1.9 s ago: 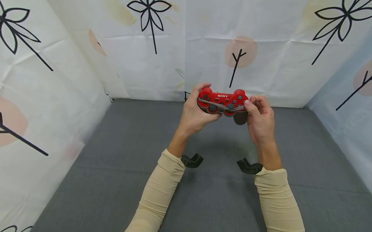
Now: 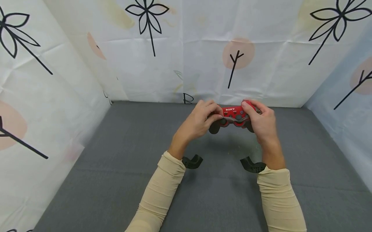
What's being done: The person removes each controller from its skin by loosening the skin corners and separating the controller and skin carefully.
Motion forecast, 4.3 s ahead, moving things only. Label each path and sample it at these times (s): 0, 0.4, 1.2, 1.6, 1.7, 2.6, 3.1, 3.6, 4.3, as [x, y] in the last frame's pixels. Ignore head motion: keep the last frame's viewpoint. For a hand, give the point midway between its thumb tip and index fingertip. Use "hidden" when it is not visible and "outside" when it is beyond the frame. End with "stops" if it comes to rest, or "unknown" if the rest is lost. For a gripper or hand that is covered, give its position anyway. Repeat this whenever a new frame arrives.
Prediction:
red game controller: [232, 115] [230, 115] [228, 115] [227, 115] [228, 115] [234, 108] [237, 105] [240, 105] [242, 106]
gray silicone controller skin: [231, 120] [230, 119] [228, 119] [228, 118] [230, 119] [234, 115] [236, 112] [238, 112] [239, 111]
left hand: [222, 118] [221, 116] [221, 119] [221, 119] [223, 121] [226, 116] [224, 111] [222, 108] [221, 112]
right hand: [244, 102] [242, 102] [240, 102] [240, 104] [242, 105] [252, 99] [255, 97] [260, 96] [260, 98]

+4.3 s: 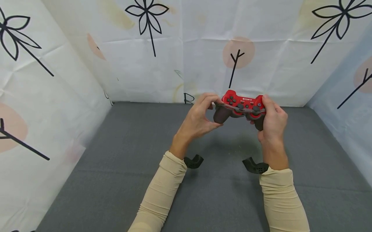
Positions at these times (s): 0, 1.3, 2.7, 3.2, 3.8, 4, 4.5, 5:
red game controller: [243, 106] [226, 97] [224, 98] [217, 111] [217, 116] [217, 116] [216, 117] [217, 120]
gray silicone controller skin: [240, 111] [225, 104] [224, 103] [217, 116] [217, 121] [217, 121] [216, 121] [217, 124]
left hand: [221, 113] [204, 110] [206, 105] [203, 116] [202, 121] [202, 121] [200, 123] [201, 126]
right hand: [261, 98] [244, 104] [239, 104] [232, 115] [230, 121] [230, 121] [231, 123] [232, 126]

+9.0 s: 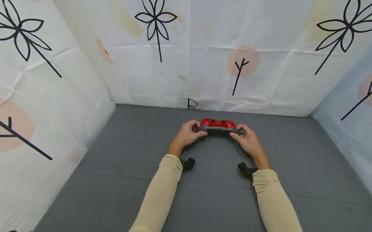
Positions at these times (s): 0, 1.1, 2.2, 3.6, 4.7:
right hand: [233, 132] [233, 135] [234, 135] [230, 134] [225, 136]

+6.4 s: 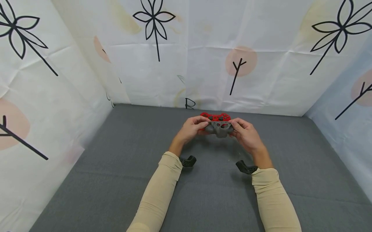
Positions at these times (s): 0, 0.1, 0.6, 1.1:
right hand: [229, 124] [231, 124] [237, 122] [230, 130]

